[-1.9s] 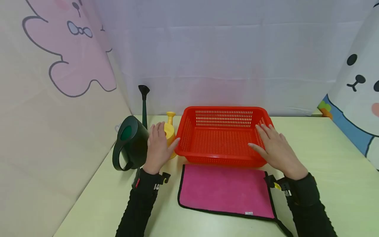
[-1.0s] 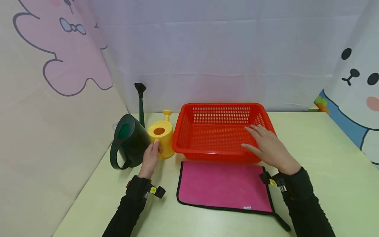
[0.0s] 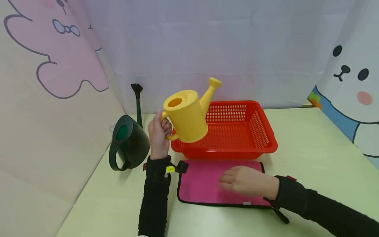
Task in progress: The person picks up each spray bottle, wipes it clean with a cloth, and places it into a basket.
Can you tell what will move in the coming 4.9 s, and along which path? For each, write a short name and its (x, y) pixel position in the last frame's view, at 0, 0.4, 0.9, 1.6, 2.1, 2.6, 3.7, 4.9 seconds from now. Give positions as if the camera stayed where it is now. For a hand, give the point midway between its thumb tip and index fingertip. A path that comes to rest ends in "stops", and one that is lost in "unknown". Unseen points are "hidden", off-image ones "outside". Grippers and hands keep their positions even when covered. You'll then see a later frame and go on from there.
yellow watering can: (187, 117) (200, 123) (198, 125) (211, 122) (205, 120) (204, 118) (207, 114) (210, 113)
pink cloth with black trim: (217, 183) (221, 182) (226, 193) (228, 143) (232, 122) (230, 126) (226, 128) (230, 128)
left hand: (163, 118) (177, 119) (175, 119) (189, 124) (184, 123) (184, 125) (189, 125) (194, 122)
right hand: (224, 187) (219, 191) (227, 193) (225, 124) (226, 118) (219, 128) (216, 129) (209, 132)

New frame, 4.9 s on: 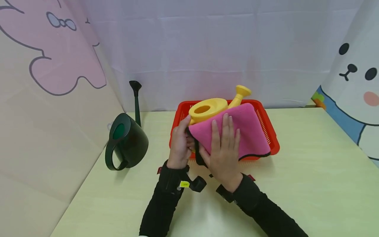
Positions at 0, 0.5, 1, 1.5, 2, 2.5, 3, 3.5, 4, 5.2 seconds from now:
yellow watering can: (208, 113) (202, 121) (207, 113) (201, 118) (206, 112) (201, 120) (205, 113) (202, 122) (202, 115) (203, 113)
left hand: (191, 122) (181, 125) (189, 122) (181, 125) (189, 118) (180, 125) (188, 121) (181, 125) stops
right hand: (208, 133) (223, 117) (207, 133) (221, 120) (203, 133) (220, 119) (200, 137) (223, 117) (199, 139) (203, 135)

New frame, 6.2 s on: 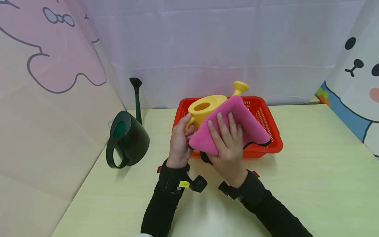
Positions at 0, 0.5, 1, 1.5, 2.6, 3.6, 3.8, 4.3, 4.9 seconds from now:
yellow watering can: (206, 112) (208, 118) (206, 113) (207, 120) (209, 120) (205, 111) (206, 118) (209, 118) (206, 112)
pink cloth with black trim: (229, 126) (234, 123) (230, 126) (235, 121) (236, 121) (226, 126) (234, 122) (236, 121) (232, 124)
right hand: (206, 133) (229, 116) (206, 133) (231, 117) (232, 116) (202, 137) (217, 125) (229, 115) (206, 133)

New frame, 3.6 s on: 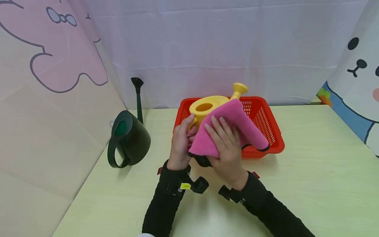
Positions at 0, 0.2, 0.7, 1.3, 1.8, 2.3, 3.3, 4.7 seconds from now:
yellow watering can: (207, 112) (207, 119) (210, 119) (207, 113) (210, 120) (209, 110) (208, 110) (206, 111)
pink cloth with black trim: (227, 128) (235, 123) (238, 123) (233, 125) (238, 122) (229, 130) stops
right hand: (203, 138) (218, 126) (230, 116) (207, 134) (233, 114) (203, 139) (201, 141) (203, 138)

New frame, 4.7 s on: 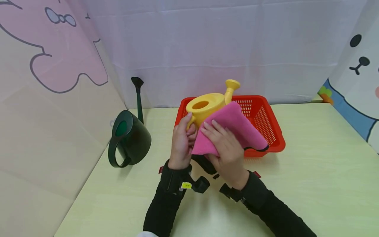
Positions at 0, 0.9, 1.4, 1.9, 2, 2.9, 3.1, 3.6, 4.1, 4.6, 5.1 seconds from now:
yellow watering can: (205, 111) (200, 112) (201, 115) (196, 112) (194, 111) (197, 113) (193, 111) (194, 112) (198, 114) (206, 118) (201, 115)
left hand: (189, 123) (178, 123) (179, 123) (172, 123) (172, 122) (171, 122) (169, 121) (169, 121) (174, 121) (183, 123) (177, 122)
right hand: (202, 139) (198, 143) (216, 127) (207, 135) (198, 143) (221, 123) (205, 137) (212, 132) (217, 127) (221, 129) (214, 127)

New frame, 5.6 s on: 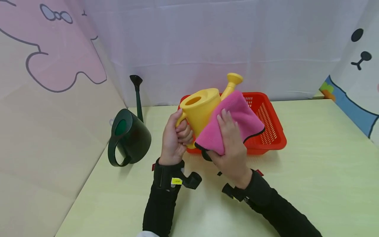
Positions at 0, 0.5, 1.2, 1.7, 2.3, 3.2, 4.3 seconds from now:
yellow watering can: (201, 113) (201, 110) (204, 111) (207, 115) (205, 110) (206, 112) (208, 118)
pink cloth with black trim: (230, 122) (223, 123) (224, 126) (232, 122) (224, 127) (229, 123) (235, 120)
left hand: (178, 122) (181, 122) (184, 122) (185, 123) (186, 122) (185, 125) (187, 125)
right hand: (211, 131) (201, 139) (212, 132) (225, 122) (210, 132) (217, 127) (230, 117)

